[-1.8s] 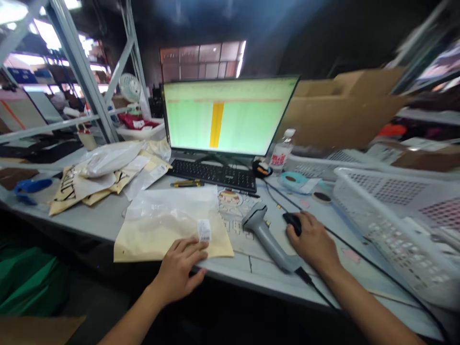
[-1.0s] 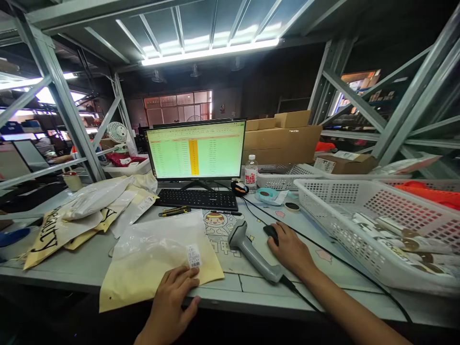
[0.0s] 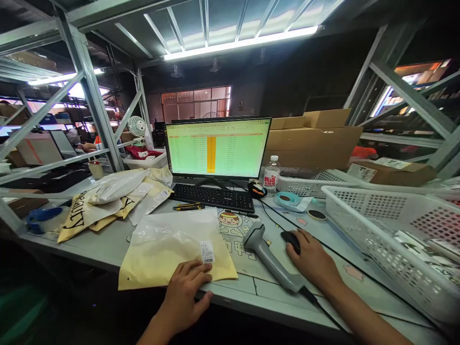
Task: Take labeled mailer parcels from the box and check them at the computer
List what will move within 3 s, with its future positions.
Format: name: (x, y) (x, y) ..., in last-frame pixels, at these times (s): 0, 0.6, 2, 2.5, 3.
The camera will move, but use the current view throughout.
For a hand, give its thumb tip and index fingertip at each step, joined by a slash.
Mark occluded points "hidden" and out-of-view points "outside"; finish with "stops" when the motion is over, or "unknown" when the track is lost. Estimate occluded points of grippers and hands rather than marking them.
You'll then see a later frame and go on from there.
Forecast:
gray barcode scanner: (269, 258) (268, 257) (261, 251) (265, 256) (265, 256)
left hand: (207, 291)/(213, 280) (207, 293)/(213, 280) (204, 303)/(210, 281) unknown
right hand: (289, 240)/(290, 232) (270, 250)/(276, 239) (257, 254)/(260, 242) (280, 241)/(282, 228) (291, 244)/(292, 231)

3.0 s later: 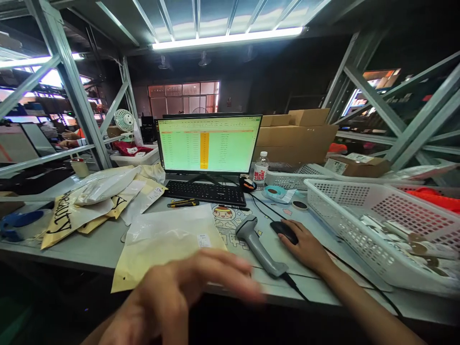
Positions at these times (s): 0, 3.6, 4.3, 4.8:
bulky white and yellow mailer parcel: (105, 185) (105, 185) (105, 185) (130, 177)

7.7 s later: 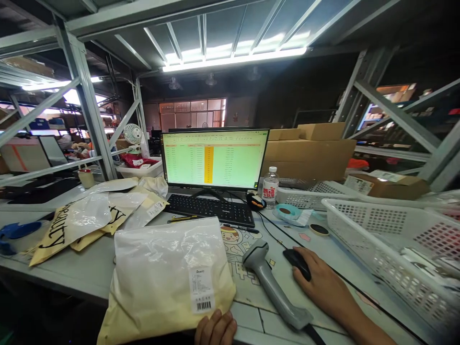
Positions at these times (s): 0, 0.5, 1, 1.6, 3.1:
bulky white and yellow mailer parcel: (170, 274) (169, 274) (172, 265) stops
right hand: (295, 263)/(292, 248) (295, 264)/(294, 252) (287, 262)/(292, 251) stops

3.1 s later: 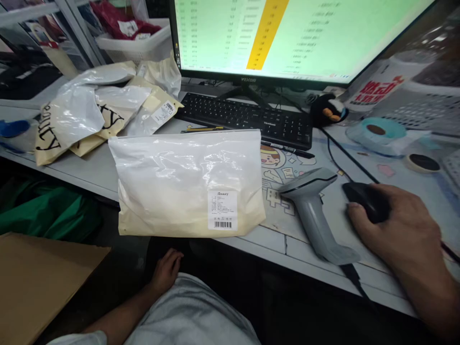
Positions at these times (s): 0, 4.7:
black computer mouse: (368, 200) (382, 201)
right hand: (351, 200)/(367, 183) (380, 202)/(374, 186)

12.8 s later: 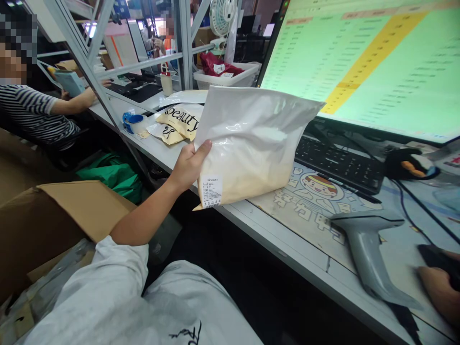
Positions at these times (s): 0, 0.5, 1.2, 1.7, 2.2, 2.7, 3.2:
white and yellow mailer parcel with corner label: (252, 144) (252, 145) (232, 162) (227, 165) (225, 165) stops
left hand: (213, 138)/(219, 146) (211, 139)/(217, 147) (206, 153)/(203, 160) (205, 155)/(202, 163) (205, 155)/(202, 164) (204, 154)/(201, 163) (201, 153)/(199, 162)

